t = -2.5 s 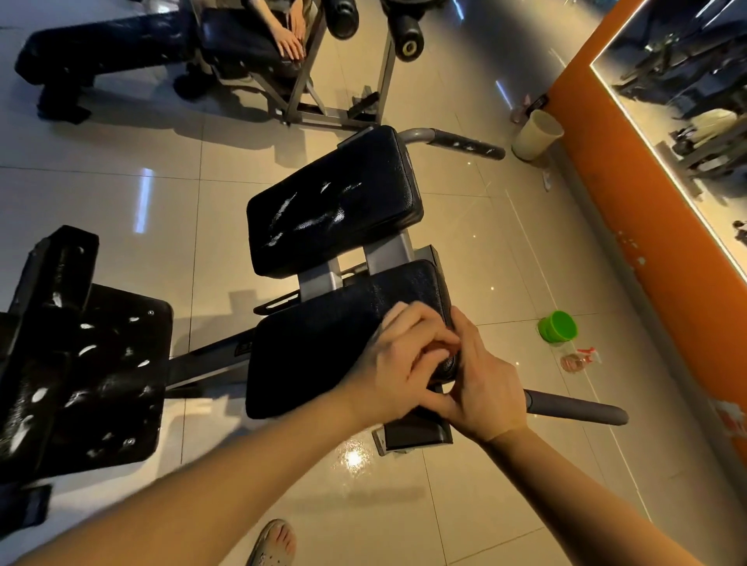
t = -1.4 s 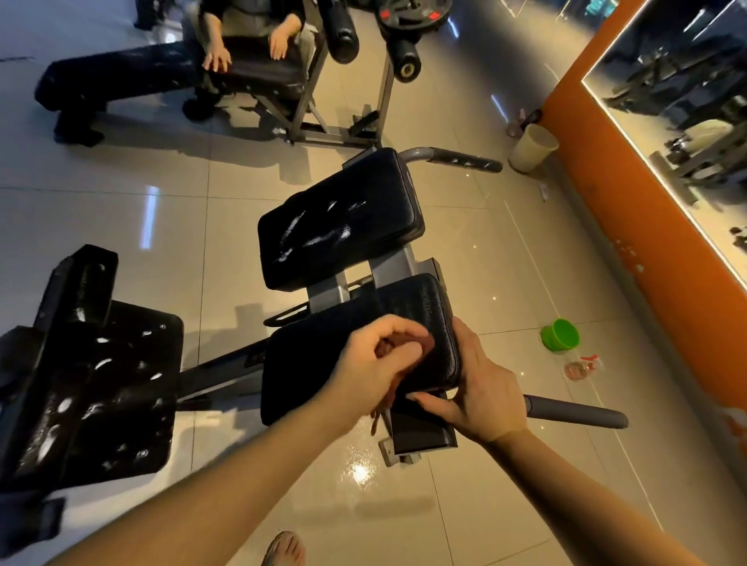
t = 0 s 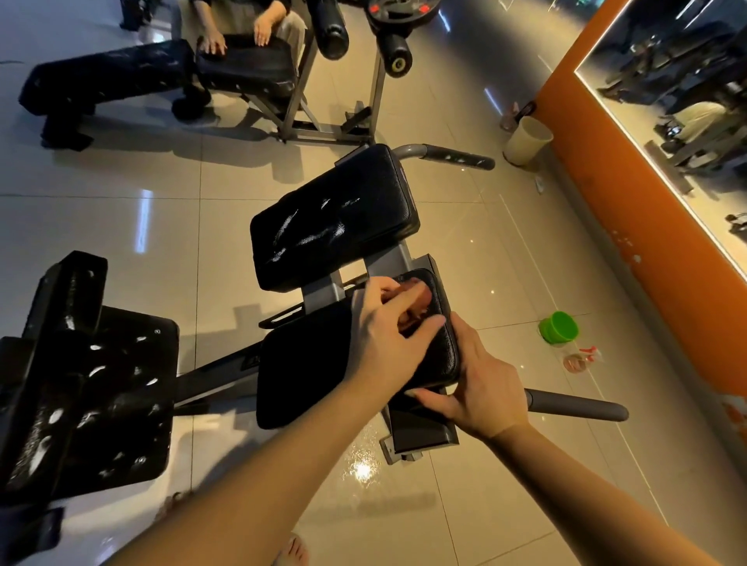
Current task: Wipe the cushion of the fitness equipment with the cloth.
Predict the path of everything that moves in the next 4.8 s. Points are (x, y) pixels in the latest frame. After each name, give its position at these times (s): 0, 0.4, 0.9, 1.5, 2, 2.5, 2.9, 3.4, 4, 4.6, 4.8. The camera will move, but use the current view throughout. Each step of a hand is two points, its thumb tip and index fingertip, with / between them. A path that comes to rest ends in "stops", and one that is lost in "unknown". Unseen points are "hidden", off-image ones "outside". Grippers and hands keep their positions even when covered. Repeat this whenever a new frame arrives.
reddish-brown cloth: (411, 301) (381, 286) (387, 272) (447, 327) (417, 333) (439, 294) (419, 278) (437, 310) (424, 277) (389, 372) (315, 443)
left hand: (436, 312)/(422, 284) (385, 288)/(385, 272) (396, 267)/(405, 257) (446, 335)/(456, 316) (416, 324)/(425, 304) (422, 279)/(426, 260) (412, 285)/(410, 256) (424, 312)/(436, 286) (414, 280)/(422, 257) (371, 382)/(388, 354) (311, 434)/(330, 412)

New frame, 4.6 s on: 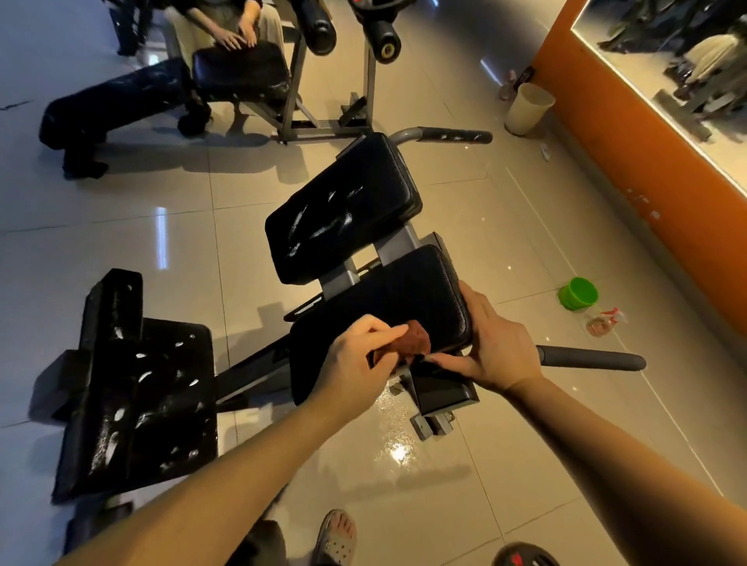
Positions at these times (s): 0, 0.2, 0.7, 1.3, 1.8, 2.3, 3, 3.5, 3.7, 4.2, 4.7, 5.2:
reddish-brown cloth: (406, 342) (346, 412) (399, 316) (382, 366) (400, 303) (395, 319) (412, 347) (382, 301) (389, 234) (392, 253) (417, 252) (412, 253)
left hand: (391, 352)/(403, 325) (342, 404)/(356, 383) (384, 318)/(397, 301) (371, 359)/(390, 351) (392, 305)/(397, 286) (417, 275)/(408, 295) (400, 344)/(421, 339) (383, 300)/(397, 289) (387, 234)/(403, 223) (405, 246)/(420, 241) (425, 248)/(436, 244) (416, 251)/(430, 249)
right hand: (427, 351)/(453, 276) (422, 352)/(451, 280) (416, 356)/(454, 305) (448, 356)/(449, 311) (457, 345)/(452, 316) (442, 344)/(450, 308) (452, 366)/(457, 319) (465, 292)/(462, 287) (443, 271)/(436, 276) (430, 273)/(443, 278) (433, 281)/(448, 284) (435, 282)/(450, 286)

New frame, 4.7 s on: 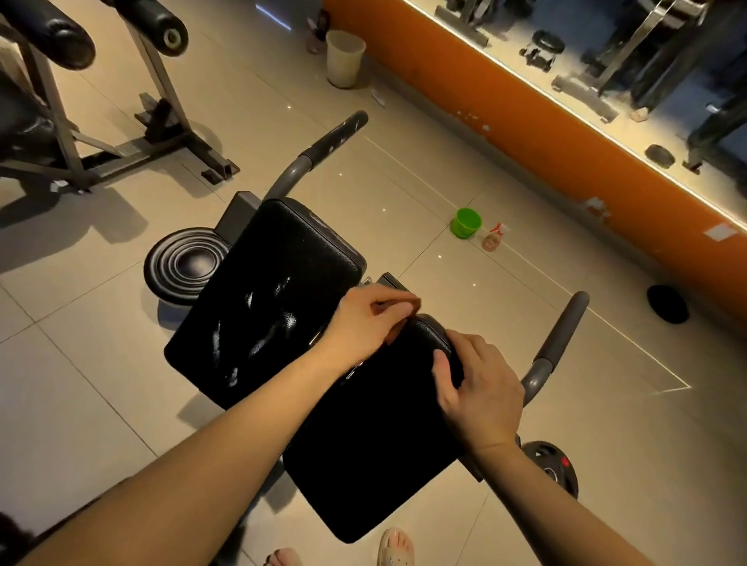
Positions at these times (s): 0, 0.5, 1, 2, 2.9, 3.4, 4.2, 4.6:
reddish-brown cloth: (397, 317) (389, 318) (387, 320) (307, 400) (276, 482) (320, 522) (357, 563) outside
left hand: (404, 309)/(413, 299) (393, 314)/(406, 305) (392, 316)/(405, 307) (313, 395)/(326, 390) (277, 446)/(288, 437) (300, 490)/(297, 474) (335, 541)/(326, 519) outside/(287, 548)
right hand: (440, 349)/(444, 334) (441, 347)/(447, 334) (441, 348)/(448, 336) (409, 370)/(410, 333) (355, 423)/(354, 382) (354, 440)/(350, 397) (353, 462)/(349, 416) (356, 469)/(348, 436)

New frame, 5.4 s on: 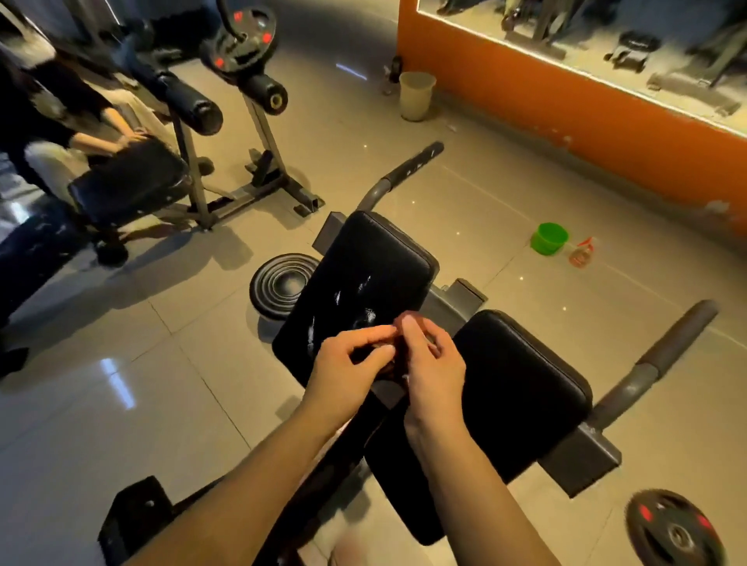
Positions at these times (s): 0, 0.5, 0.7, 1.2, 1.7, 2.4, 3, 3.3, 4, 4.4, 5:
reddish-brown cloth: (403, 341) (446, 270) (415, 306) (436, 293) (407, 327) (341, 398) (354, 378) (401, 327) (448, 278) (476, 239) (441, 254)
left hand: (386, 349)/(397, 323) (352, 256)/(345, 230) (345, 258)/(340, 226) (350, 259)/(339, 227) (340, 267)/(338, 228) (316, 310)/(314, 276) (323, 314)/(311, 281) (346, 292)/(331, 274) (410, 277)/(395, 269) (441, 270)/(413, 267) (447, 270)/(425, 268)
right hand: (407, 319)/(409, 314) (449, 271)/(460, 254) (426, 304)/(434, 286) (432, 297)/(436, 280) (408, 329)/(414, 312) (353, 386)/(360, 370) (371, 377)/(366, 354) (418, 322)/(414, 303) (459, 261)/(451, 245) (470, 217)/(462, 221) (438, 247)/(423, 245)

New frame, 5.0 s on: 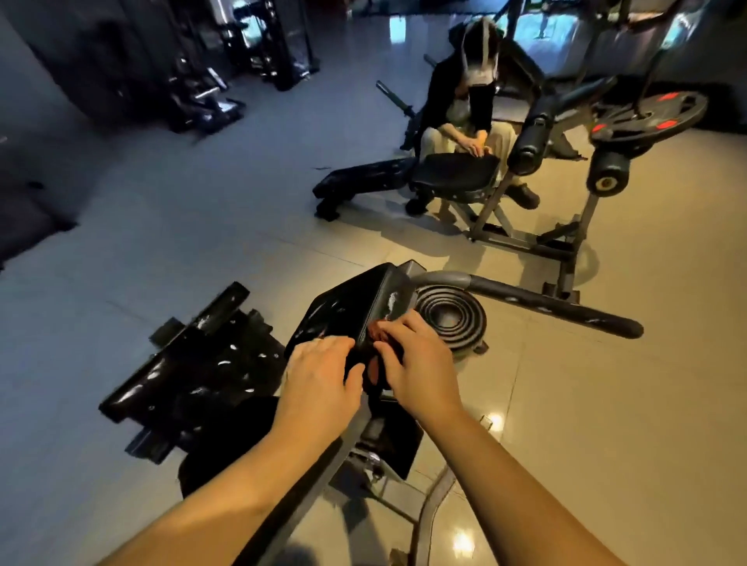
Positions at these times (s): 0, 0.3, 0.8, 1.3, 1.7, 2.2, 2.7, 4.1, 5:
reddish-brown cloth: (377, 348) (389, 321) (377, 355) (390, 335) (390, 344) (402, 322) (401, 288) (393, 278) (392, 255)
left hand: (361, 361)/(355, 340) (358, 351)/(352, 339) (350, 350)/(349, 331) (352, 347)/(341, 336) (351, 347)/(343, 336) (349, 348)/(342, 338) (351, 348)/(346, 339) (351, 351)/(345, 338) (353, 361)/(342, 335)
right hand: (378, 339)/(375, 325) (393, 310)/(389, 300) (379, 352)/(372, 336) (392, 326)/(383, 313) (393, 335)/(382, 328) (401, 311)/(393, 302) (405, 281)/(397, 274) (393, 289)/(389, 285) (397, 258)/(390, 251)

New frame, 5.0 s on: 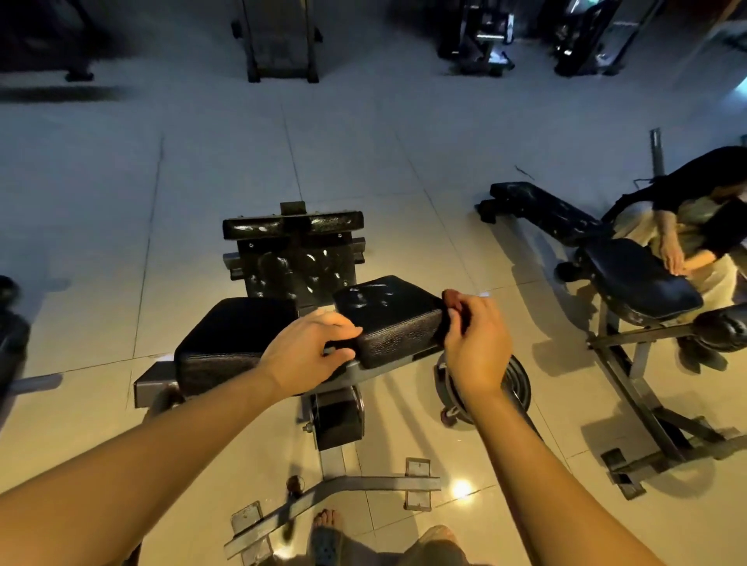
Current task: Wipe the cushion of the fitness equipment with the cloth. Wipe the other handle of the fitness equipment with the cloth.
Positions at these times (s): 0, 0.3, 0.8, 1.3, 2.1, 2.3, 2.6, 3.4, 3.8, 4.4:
reddish-brown cloth: (452, 303) (345, 369) (373, 344) (415, 352) (509, 435) (511, 457) (517, 481) (474, 538) (511, 468) (551, 472)
left hand: (350, 346)/(362, 322) (329, 342)/(357, 326) (343, 348)/(361, 331) (352, 351)/(361, 329) (493, 418)/(482, 423) (480, 432)/(480, 442) (474, 459)/(473, 462) (441, 481)/(436, 498) (496, 452)/(499, 435) (537, 474)/(531, 469)
right hand: (452, 309)/(454, 298) (352, 379)/(345, 365) (371, 358)/(371, 345) (413, 348)/(412, 341) (526, 433)/(505, 402) (520, 428)/(505, 414) (534, 485)/(484, 432) (476, 503)/(485, 490) (532, 425)/(515, 406) (558, 458)/(535, 443)

